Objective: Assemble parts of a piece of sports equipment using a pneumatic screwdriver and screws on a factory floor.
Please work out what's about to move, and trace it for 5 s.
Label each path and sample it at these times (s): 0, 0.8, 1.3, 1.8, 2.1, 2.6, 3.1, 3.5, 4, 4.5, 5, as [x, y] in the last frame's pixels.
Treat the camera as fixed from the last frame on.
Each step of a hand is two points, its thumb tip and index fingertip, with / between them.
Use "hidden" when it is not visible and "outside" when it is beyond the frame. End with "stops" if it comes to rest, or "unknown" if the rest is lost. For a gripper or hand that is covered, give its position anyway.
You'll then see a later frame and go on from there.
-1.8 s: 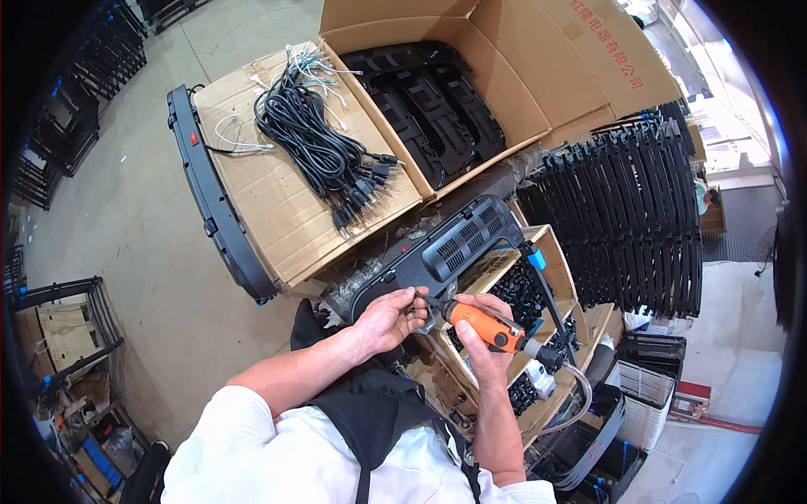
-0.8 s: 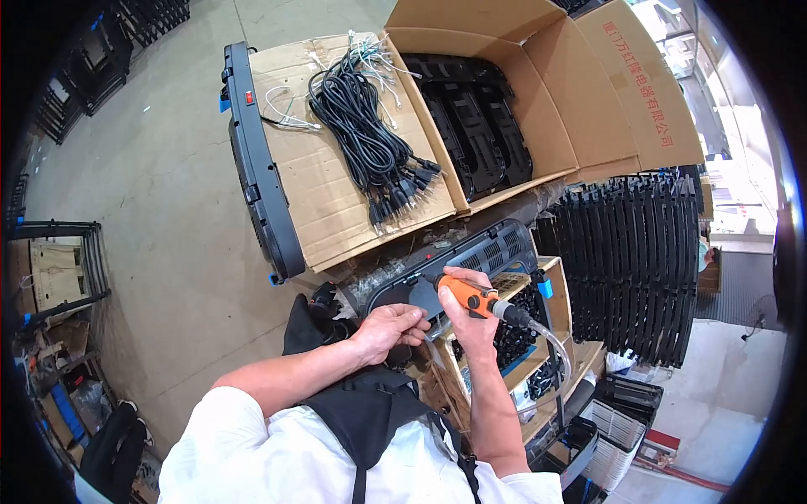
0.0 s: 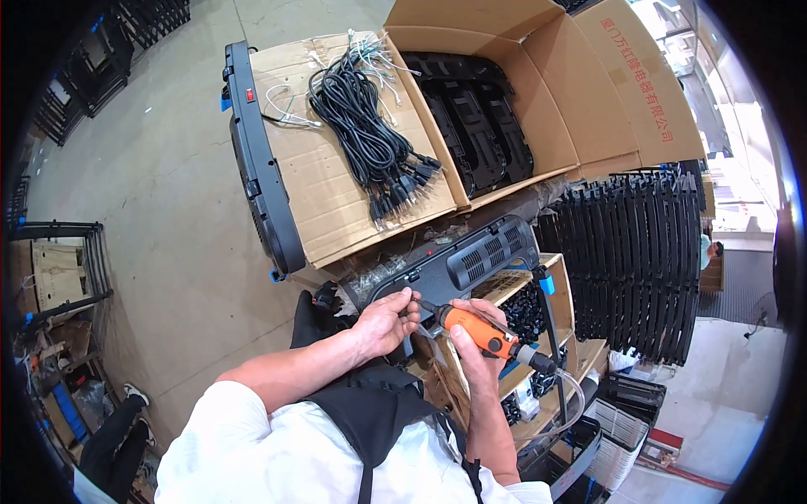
orange pneumatic screwdriver: [479, 331] [456, 313] [441, 305] [507, 456] [435, 486] [426, 405] [427, 389] stops
black treadmill frame with vented console cover: [454, 267] [454, 267] [454, 267] [454, 267] [454, 267] [438, 262] [430, 258] [428, 254] [423, 245] [220, 41] [270, 21]
left hand: [405, 289]/[415, 297] [405, 287]/[415, 287] [428, 320]/[442, 325] [485, 335]/[484, 335] [445, 391]/[447, 381] [427, 398]/[400, 384] [425, 387]/[400, 378] [421, 414]/[423, 406] [401, 376]/[400, 377] [188, 320]/[208, 308] [111, 141]/[125, 126]
right hand: [454, 331]/[475, 303] [433, 312]/[451, 284] [421, 308]/[435, 281] [491, 452]/[508, 445] [428, 478]/[432, 476] [430, 402]/[422, 393] [422, 453]/[412, 450] [554, 329]/[559, 327] [584, 333]/[577, 342] outside/[623, 484] [316, 421]/[321, 407]

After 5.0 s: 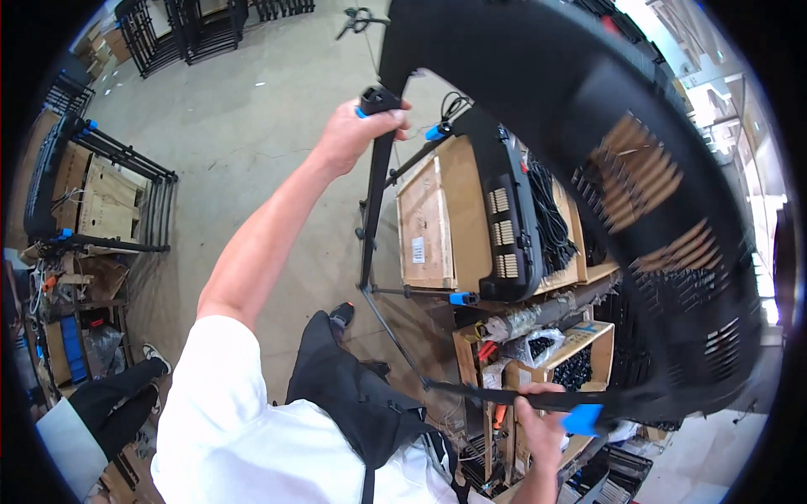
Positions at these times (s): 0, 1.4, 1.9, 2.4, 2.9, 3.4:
black treadmill frame with vented console cover: [593, 151] [438, 218] stops
left hand: [402, 118]/[407, 111] [322, 311]/[317, 311] [398, 329]/[393, 328] [414, 387]/[409, 384] [469, 417]/[465, 409] outside
right hand: [521, 403]/[534, 390] [404, 431]/[402, 433] outside outside outside outside

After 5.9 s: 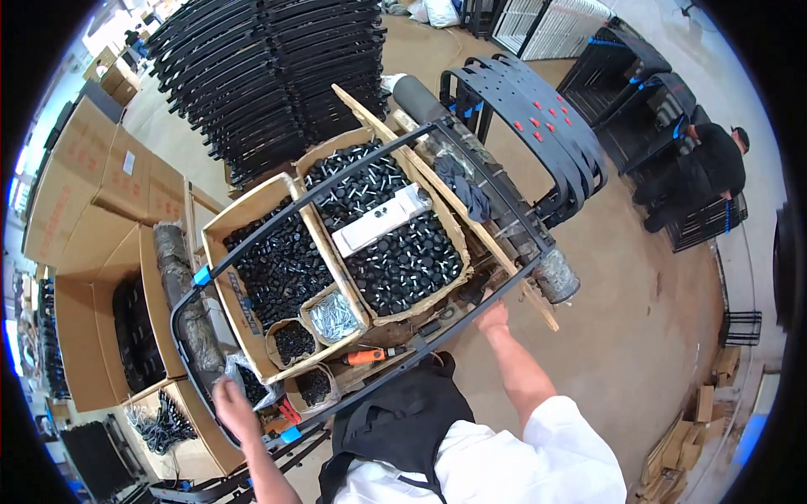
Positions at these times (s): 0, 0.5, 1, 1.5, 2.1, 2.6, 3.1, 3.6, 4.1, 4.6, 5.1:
black pneumatic drill: [479, 296] [496, 312] [611, 257] [601, 247] [593, 253] [598, 234] [466, 79] [447, 77] [443, 84] [453, 89] [334, 121]
left hand: [236, 386]/[228, 380] [398, 321]/[400, 314] [601, 227]/[599, 231] [600, 235]/[595, 237] [594, 241]/[591, 242] [606, 220]/[601, 224] [470, 71]/[472, 80] [449, 69]/[454, 77] [444, 74]/[450, 82] [451, 72]/[455, 79] [338, 103]/[346, 107]
right hand: [470, 308]/[482, 299] [495, 323]/[506, 309] [592, 271]/[595, 280] [582, 259]/[584, 257] [573, 275]/[574, 282] [581, 257]/[583, 257] [462, 103]/[471, 116] [446, 99]/[457, 111] [443, 107]/[453, 117] [454, 109]/[454, 110] [340, 139]/[359, 147]

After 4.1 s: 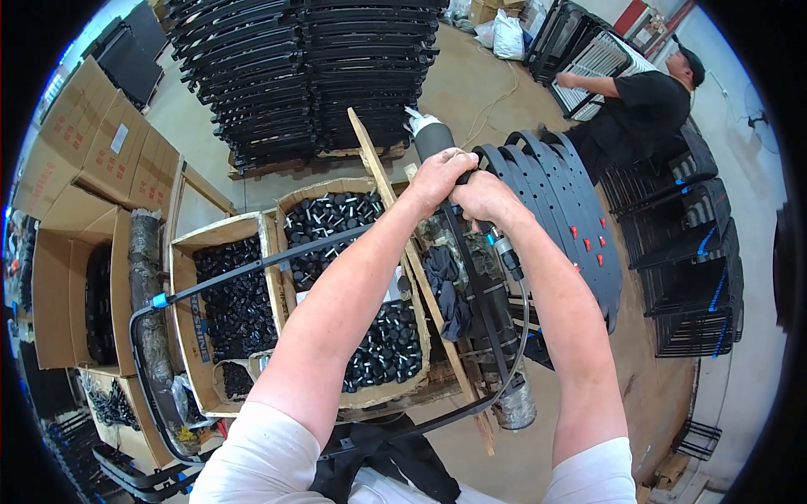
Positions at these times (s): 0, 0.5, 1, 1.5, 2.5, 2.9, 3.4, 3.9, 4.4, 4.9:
black pneumatic drill: [467, 179] [479, 187] [320, 208] [250, 232] [256, 241] [260, 240] [258, 278] [328, 475] stops
left hand: [476, 156]/[479, 166] [485, 156]/[488, 165] [318, 176]/[328, 181] [243, 203]/[258, 208] [245, 216]/[260, 216] [246, 213]/[261, 214] [252, 252]/[266, 253] [330, 475]/[343, 468] [333, 473]/[339, 468] [331, 470]/[338, 463]
right hand: [459, 198]/[467, 211] [471, 203]/[471, 203] [309, 227]/[332, 239] [246, 250]/[266, 258] [252, 259]/[274, 262] [265, 256]/[273, 256] [261, 306]/[281, 308] [331, 495]/[356, 490] [334, 492]/[354, 483] [334, 491]/[347, 475]

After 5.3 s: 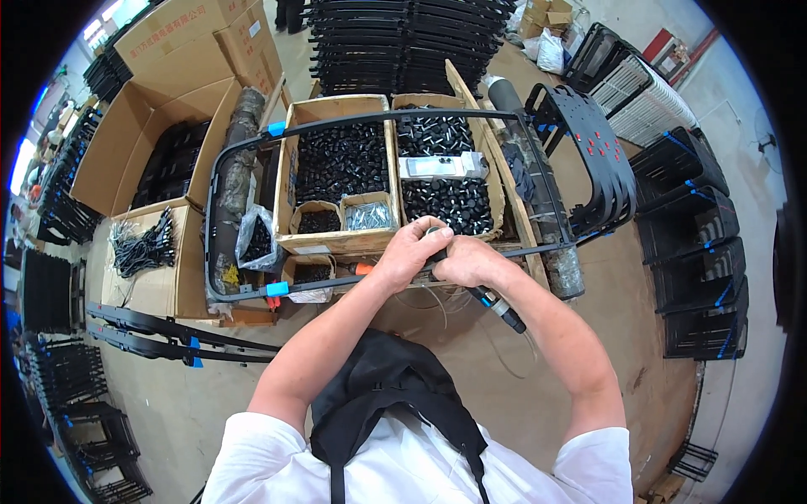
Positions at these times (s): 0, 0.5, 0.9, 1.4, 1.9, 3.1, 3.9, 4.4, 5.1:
black pneumatic drill: [439, 251] [431, 218] [312, 209] [285, 192] [283, 190] [283, 182] [281, 183] [281, 185] [291, 183]
left hand: [448, 232]/[450, 234] [443, 210]/[439, 209] [298, 184]/[312, 197] [281, 175]/[285, 191] [278, 171]/[281, 187] [282, 168]/[279, 188] [281, 172]/[275, 188] [285, 176]/[277, 192] [294, 176]/[283, 189]
right hand: [442, 275]/[450, 273] [423, 248]/[431, 236] [325, 227]/[325, 193] [292, 210]/[289, 180] [290, 211]/[290, 179] [290, 204]/[292, 171] [292, 201]/[287, 188] [293, 205]/[290, 186] [302, 209]/[303, 178]

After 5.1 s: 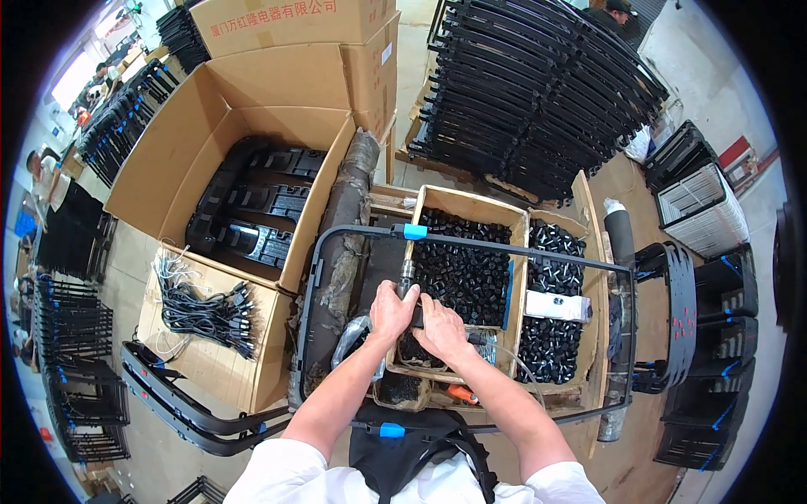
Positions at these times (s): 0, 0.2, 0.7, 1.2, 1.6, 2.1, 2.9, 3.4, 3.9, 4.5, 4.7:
black pneumatic drill: [410, 294] [410, 293] [413, 294] [412, 289] [414, 286] [413, 288] [412, 290] [409, 337] [376, 449] [367, 454] [373, 449]
left hand: [416, 288]/[395, 291] [416, 288]/[395, 291] [418, 287]/[396, 290] [418, 282]/[395, 283] [419, 278]/[395, 278] [420, 277]/[396, 276] [421, 286]/[397, 282] [412, 330]/[395, 326] [382, 451]/[371, 441] [368, 452]/[366, 451] [374, 447]/[369, 444]
right hand: [419, 331]/[427, 296] [420, 331]/[429, 296] [420, 331]/[430, 294] [419, 326]/[431, 286] [420, 322]/[433, 281] [419, 317]/[421, 293] [418, 327]/[421, 300] [416, 380]/[418, 350] [395, 475]/[390, 454] [386, 478]/[379, 452] [386, 477]/[383, 449]

